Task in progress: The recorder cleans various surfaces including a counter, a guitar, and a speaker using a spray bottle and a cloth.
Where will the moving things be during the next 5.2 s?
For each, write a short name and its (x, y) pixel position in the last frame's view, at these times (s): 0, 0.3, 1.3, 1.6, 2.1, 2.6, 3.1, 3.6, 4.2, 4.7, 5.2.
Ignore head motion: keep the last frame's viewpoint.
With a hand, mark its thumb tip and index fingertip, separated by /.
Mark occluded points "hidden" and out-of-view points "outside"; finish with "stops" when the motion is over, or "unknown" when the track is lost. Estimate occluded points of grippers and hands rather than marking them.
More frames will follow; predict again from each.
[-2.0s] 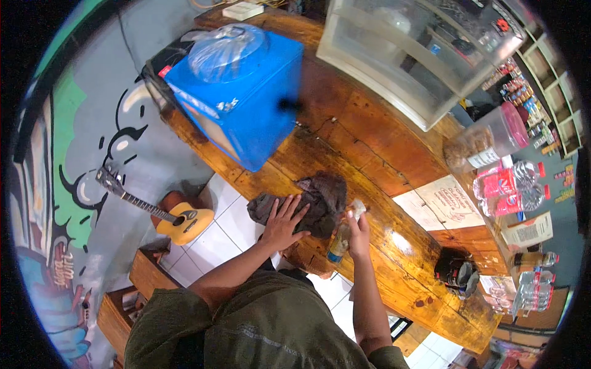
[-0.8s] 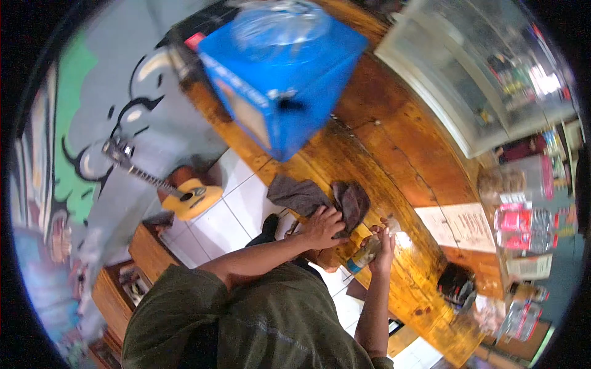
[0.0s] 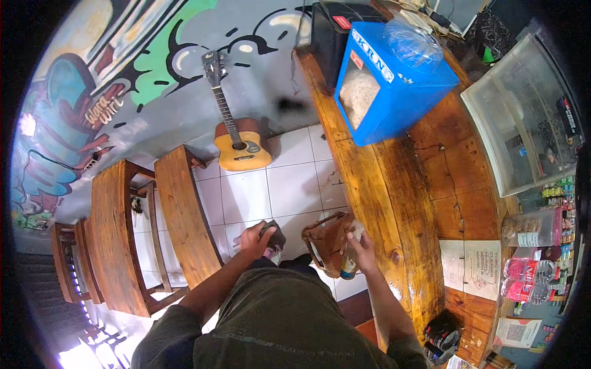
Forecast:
gray-purple cleaning cloth: (273, 238) (258, 233) (251, 235) (276, 258) (233, 271) (166, 258) (187, 204) (202, 146) (182, 97) (131, 23) outside
clear spray bottle with yellow and blue label: (351, 253) (324, 249) (296, 265) (324, 280) (284, 267) (188, 254) (212, 196) (234, 120) (198, 80) outside outside
left hand: (274, 229)/(267, 230) (246, 224)/(245, 226) (237, 223)/(242, 225) (273, 254)/(270, 246) (218, 265)/(228, 266) (152, 256)/(163, 254) (168, 193)/(189, 193) (187, 137)/(204, 125) (158, 91)/(182, 77) (120, 27)/(129, 25) outside
right hand: (349, 234)/(349, 227) (317, 234)/(319, 225) (292, 252)/(296, 241) (320, 264)/(321, 254) (271, 259)/(271, 245) (174, 258)/(170, 231) (192, 194)/(200, 164) (216, 109)/(217, 90) (187, 70)/(187, 73) outside outside

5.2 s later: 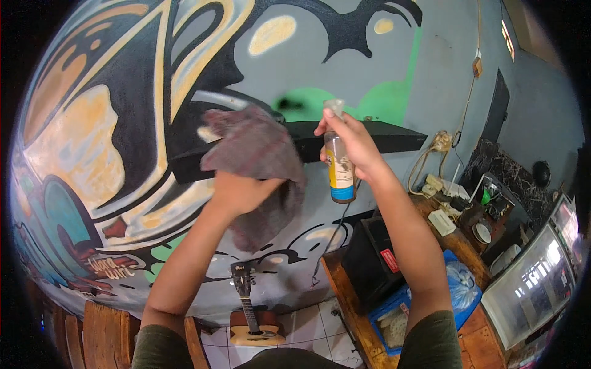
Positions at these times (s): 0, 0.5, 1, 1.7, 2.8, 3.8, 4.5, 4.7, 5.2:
gray-purple cleaning cloth: (259, 159) (224, 170) (280, 155) (302, 148) (229, 275) (251, 302) (281, 314) (283, 309) (290, 304)
clear spray bottle with yellow and blue label: (339, 157) (360, 159) (365, 149) (395, 149) (373, 225) (395, 249) (328, 264) (323, 269) (324, 275)
left hand: (283, 172)/(280, 139) (242, 175)/(228, 141) (283, 171)/(281, 147) (317, 166)/(315, 128) (239, 289)/(228, 271) (261, 313)/(266, 303) (281, 325)/(287, 316) (283, 319)/(290, 312) (289, 309)/(298, 303)
right hand: (333, 110)/(324, 121) (350, 116)/(338, 131) (368, 108)/(348, 113) (391, 114)/(376, 119) (371, 197)/(365, 201) (377, 254)/(375, 233) (334, 250)/(339, 251) (333, 254)/(340, 256) (334, 262)/(339, 262)

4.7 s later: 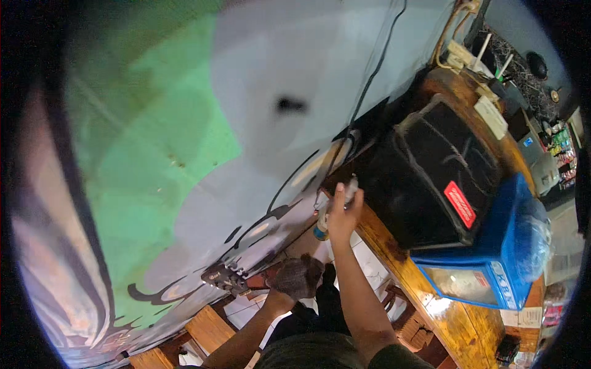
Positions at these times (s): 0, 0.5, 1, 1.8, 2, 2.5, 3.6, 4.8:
gray-purple cleaning cloth: (297, 277) (304, 266) (302, 251) (297, 252) (299, 238) (343, 173) (285, 252) (330, 185)
clear spray bottle with yellow and blue label: (332, 212) (336, 219) (343, 234) (341, 238) (344, 239) (354, 249) (352, 269) (371, 273)
left hand: (304, 290)/(308, 278) (305, 274)/(312, 260) (310, 265)/(315, 254) (306, 261)/(315, 246) (309, 252)/(317, 231) (343, 186)/(346, 174) (255, 248)/(273, 233) (347, 202)/(345, 202)
right hand: (340, 186)/(349, 182) (344, 195)/(351, 189) (352, 219)/(358, 212) (359, 225)/(361, 212) (364, 228)/(364, 214) (364, 240)/(368, 224) (353, 257)/(353, 243) (369, 265)/(374, 253)

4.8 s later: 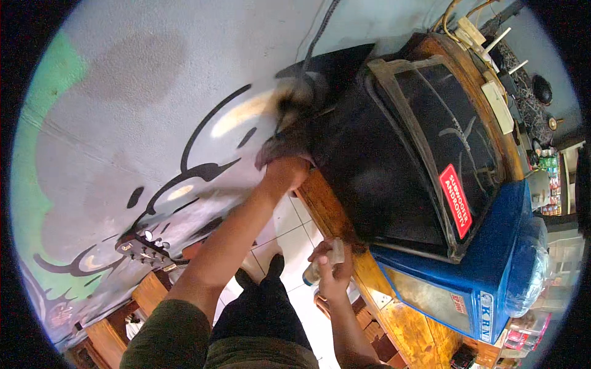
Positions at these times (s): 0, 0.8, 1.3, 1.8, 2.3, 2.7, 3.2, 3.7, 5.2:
gray-purple cleaning cloth: (286, 148) (283, 275) hidden hidden hidden hidden hidden hidden (216, 341)
clear spray bottle with yellow and blue label: (320, 265) (339, 311) hidden hidden hidden hidden hidden hidden hidden
left hand: (305, 171)/(302, 171) (284, 276)/(292, 256) unknown
right hand: (319, 255)/(328, 240) (347, 297)/(356, 274) unknown

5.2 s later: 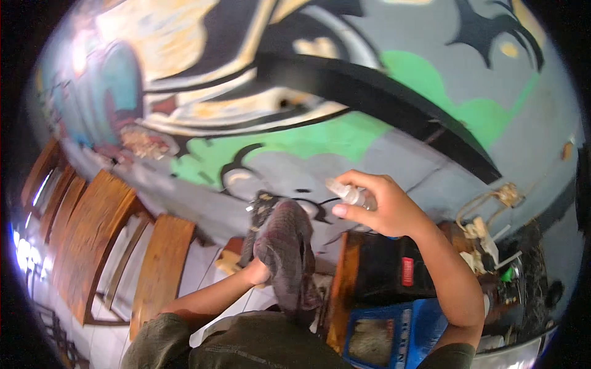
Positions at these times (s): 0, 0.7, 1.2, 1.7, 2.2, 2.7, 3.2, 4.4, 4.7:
gray-purple cleaning cloth: (287, 251) (138, 304) (122, 296) (96, 306) (95, 325) (80, 318) (103, 291) (102, 236) (142, 282)
clear spray bottle with yellow and blue label: (355, 195) (157, 297) (134, 272) (100, 275) (78, 299) (66, 289) (84, 266) (86, 192) (154, 226)
left hand: (278, 249)/(293, 250) (149, 321)/(149, 308) (111, 307)/(113, 300) (93, 328)/(96, 330) (101, 336)/(99, 334) (87, 335)/(88, 331) (105, 285)/(113, 287) (126, 250)/(123, 239) (142, 295)/(140, 283)
right hand: (337, 213)/(340, 192) (151, 301)/(143, 282) (127, 272)/(119, 256) (97, 282)/(87, 270) (80, 307)/(72, 298) (69, 300)/(61, 288) (87, 274)/(80, 266) (83, 201)/(81, 190) (151, 207)/(153, 211)

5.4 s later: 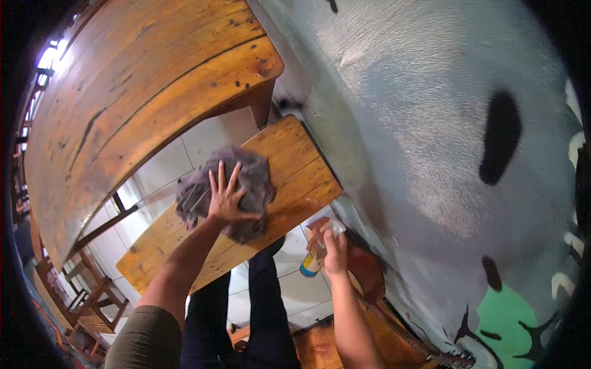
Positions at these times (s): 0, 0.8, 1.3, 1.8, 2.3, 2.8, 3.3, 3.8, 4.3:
gray-purple cleaning cloth: (227, 194) (289, 158) (230, 232) (276, 172) (183, 219) (259, 200) (175, 231) (150, 256) (169, 258)
clear spray bottle with yellow and blue label: (319, 250) (331, 249) (305, 220) (326, 239) (266, 233) (296, 240) (240, 251) (212, 265) (169, 273)
left hand: (256, 217)/(245, 187) (313, 200)/(313, 168) (243, 262)/(231, 240) (305, 215)/(309, 177) (203, 243)/(192, 210) (273, 257)/(277, 225) (212, 257)/(198, 230) (172, 278)/(154, 257) (195, 277)/(185, 252)
right hand: (325, 228)/(318, 220) (351, 229)/(341, 217) (307, 197)/(303, 199) (331, 218)/(327, 205) (270, 209)/(267, 208) (303, 216)/(301, 204) (236, 229)/(235, 225) (199, 248)/(203, 240) (158, 261)/(164, 257)

